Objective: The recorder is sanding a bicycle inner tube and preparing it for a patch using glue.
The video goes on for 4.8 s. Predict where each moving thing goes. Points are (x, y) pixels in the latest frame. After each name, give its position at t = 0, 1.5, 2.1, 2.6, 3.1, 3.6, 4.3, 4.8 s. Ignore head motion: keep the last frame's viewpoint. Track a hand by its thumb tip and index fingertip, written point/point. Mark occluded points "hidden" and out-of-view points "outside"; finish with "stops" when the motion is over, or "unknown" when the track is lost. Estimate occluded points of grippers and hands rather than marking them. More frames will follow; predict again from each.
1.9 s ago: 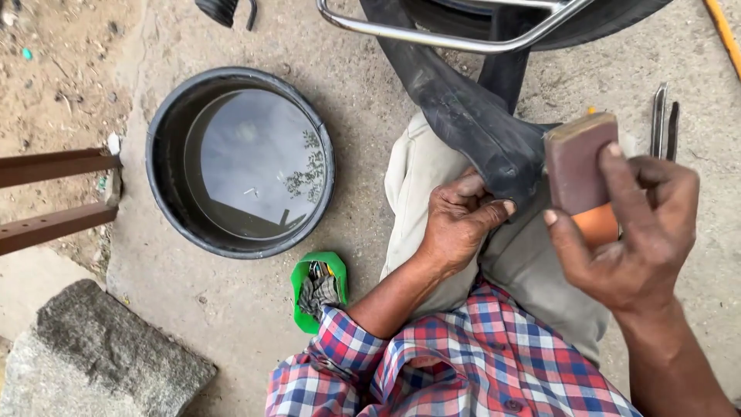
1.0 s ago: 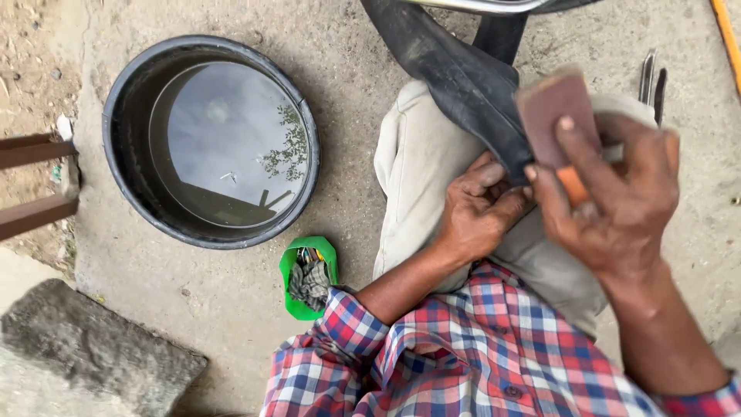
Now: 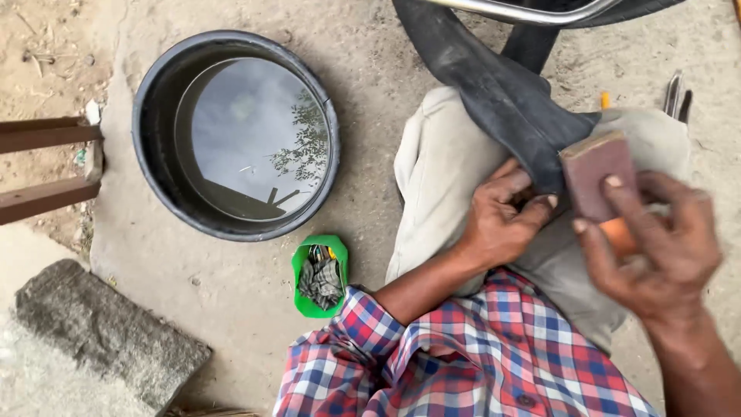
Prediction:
maroon sanding block with orange end: (601, 188) (652, 138) (596, 160) (564, 114) (607, 116) (654, 172) (620, 114) (670, 157)
black rubber inner tube: (504, 102) (518, 121) (504, 110) (484, 104) (493, 110) (509, 109) (514, 101) (518, 111)
left hand: (549, 200)/(558, 187) (546, 211)/(559, 188) (546, 208)/(556, 192) (533, 202)/(545, 177) (540, 191)/(548, 172) (551, 189)/(558, 172) (555, 196)/(568, 175) (555, 195)/(563, 175)
right hand: (583, 208)/(606, 168) (616, 188)/(654, 147) (576, 195)/(600, 158) (562, 162)/(581, 123) (588, 166)/(627, 128) (606, 202)/(640, 168) (602, 155)/(638, 123) (626, 192)/(668, 158)

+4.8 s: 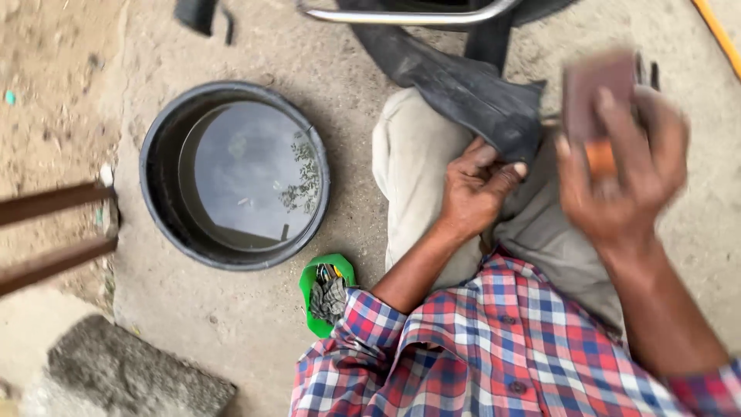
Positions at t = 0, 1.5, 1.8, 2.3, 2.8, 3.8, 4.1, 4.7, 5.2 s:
maroon sanding block with orange end: (599, 107) (552, 94) (552, 126) (563, 88) (523, 100) (521, 130) (534, 102) (547, 162) (569, 191)
black rubber inner tube: (469, 95) (454, 93) (453, 92) (453, 93) (444, 89) (446, 87) (452, 91) (470, 87) (484, 95)
left hand: (521, 166)/(524, 146) (504, 164)/(506, 144) (505, 163)/(504, 152) (503, 163)/(498, 162) (500, 165)/(500, 167) (498, 171)/(508, 161) (507, 176)/(511, 166) (512, 172)/(521, 160) (522, 180)/(529, 166)
right hand: (571, 147)/(595, 108) (543, 135)/(568, 90) (543, 157)/(568, 109) (542, 128)/(559, 82) (519, 132)/(529, 90) (517, 158)/(523, 121) (530, 143)/(540, 107) (539, 189)/(548, 151) (559, 208)/(575, 167)

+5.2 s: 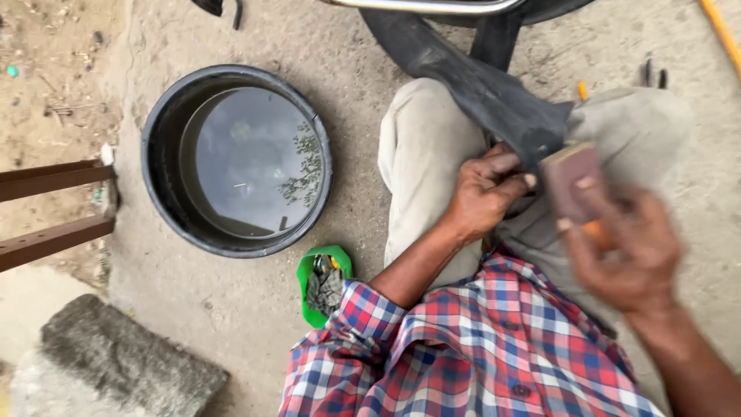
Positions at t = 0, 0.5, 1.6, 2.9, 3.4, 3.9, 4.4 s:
maroon sanding block with orange end: (577, 192) (576, 166) (602, 132) (580, 141) (540, 165) (527, 138) (488, 73)
black rubber inner tube: (492, 95) (479, 93) (476, 88) (478, 98) (469, 91) (459, 85) (435, 79)
left hand: (528, 181)/(535, 167) (528, 178)/(531, 152) (516, 168)/(516, 154) (517, 172)/(518, 163) (505, 169)/(514, 158) (502, 167)/(506, 158) (494, 166)/(502, 151)
right hand: (565, 209)/(583, 168) (566, 194)/(592, 154) (584, 173)/(617, 128) (560, 172)/(578, 134) (538, 176)/(555, 137) (514, 169)/(523, 133) (502, 116)/(511, 76)

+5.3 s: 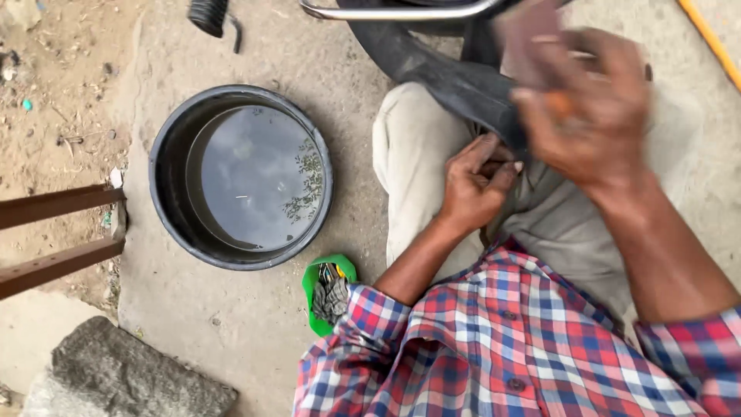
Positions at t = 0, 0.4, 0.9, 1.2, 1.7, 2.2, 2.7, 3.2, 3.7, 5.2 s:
maroon sanding block with orange end: (535, 52) (525, 50) (586, 96) (487, 80) (494, 49) (572, 77) (537, 141) (533, 117) (609, 28) (539, 133)
black rubber inner tube: (463, 88) (462, 88) (472, 100) (435, 89) (440, 89) (457, 92) (465, 83) (463, 83) (472, 96) (459, 92)
left hand: (514, 163)/(515, 142) (515, 164)/(509, 162) (514, 171)/(512, 159) (502, 173)/(506, 160) (498, 158)/(495, 162) (503, 163)/(502, 149) (508, 163)/(508, 154) (510, 172)/(515, 158) (514, 170)/(512, 141) (503, 154)/(512, 142)
right hand: (542, 104)/(555, 63) (541, 100)/(558, 62) (571, 138)/(583, 93) (499, 119)/(506, 81) (515, 102)/(517, 65) (552, 125)/(561, 81) (531, 171)/(536, 130) (525, 140)/(532, 106) (590, 76)/(625, 37) (533, 160)/(552, 120)

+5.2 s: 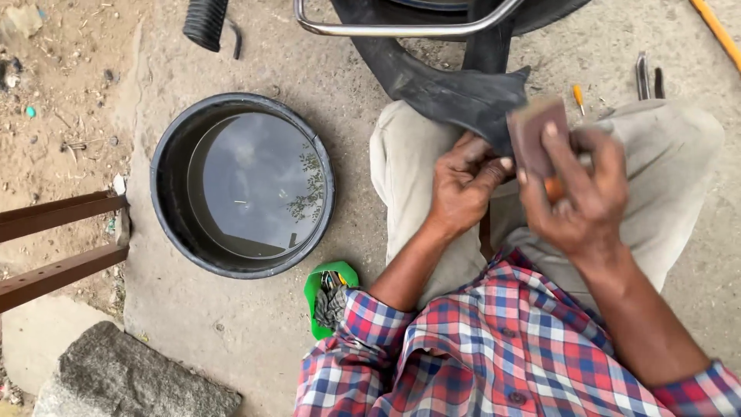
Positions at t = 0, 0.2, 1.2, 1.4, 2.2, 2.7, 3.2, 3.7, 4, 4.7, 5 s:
maroon sanding block with orange end: (541, 144) (595, 79) (553, 150) (605, 69) (625, 73) (567, 168) (549, 162) (544, 107) (553, 146) (563, 128) (588, 65)
black rubber inner tube: (461, 100) (459, 102) (469, 92) (469, 97) (475, 101) (473, 103) (476, 98) (461, 91) (462, 97) (459, 93) (461, 102)
left hand: (504, 163)/(513, 151) (507, 163)/(511, 148) (518, 160)/(522, 154) (513, 161)/(521, 149) (521, 162)/(522, 157) (518, 167)/(519, 163) (516, 168)/(521, 161) (506, 156)/(507, 160) (510, 167)/(517, 146) (509, 159)/(504, 153) (506, 165)/(513, 144)
right hand: (535, 170)/(554, 131) (570, 122)/(599, 79) (537, 169)/(554, 127) (575, 123)/(608, 77) (582, 110)/(617, 68) (555, 189)/(586, 151) (532, 178)/(554, 141) (536, 138)/(550, 100) (533, 167)/(549, 126) (542, 155)/(564, 104) (564, 120)/(583, 77)

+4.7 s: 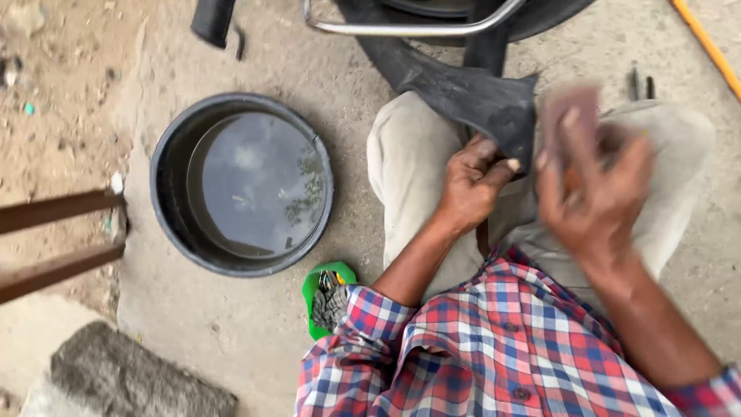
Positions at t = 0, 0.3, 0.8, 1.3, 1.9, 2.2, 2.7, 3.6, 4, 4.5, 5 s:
maroon sanding block with orange end: (570, 133) (595, 73) (558, 150) (572, 143) (538, 83) (531, 96) (515, 75) (515, 65) (525, 58) (565, 78) (519, 119)
black rubber inner tube: (468, 98) (470, 106) (465, 104) (480, 106) (473, 109) (467, 111) (455, 107) (442, 107) (453, 106) (450, 100) (445, 103)
left hand: (515, 164)/(510, 158) (512, 169)/(520, 149) (510, 170)/(517, 148) (527, 177)/(536, 155) (522, 182)/(531, 170) (515, 172)/(524, 166) (511, 173)/(518, 162) (488, 163)/(489, 153) (496, 163)/(500, 148) (503, 161)/(498, 143) (486, 157)/(489, 145)
right hand: (549, 159)/(571, 111) (571, 126)/(590, 85) (556, 161)/(571, 120) (554, 173)/(563, 136) (550, 135)/(562, 102) (533, 135)/(541, 104) (526, 124)/(532, 90) (510, 107)/(510, 71) (519, 100)/(524, 66) (549, 105)/(563, 61) (521, 150)/(528, 110)

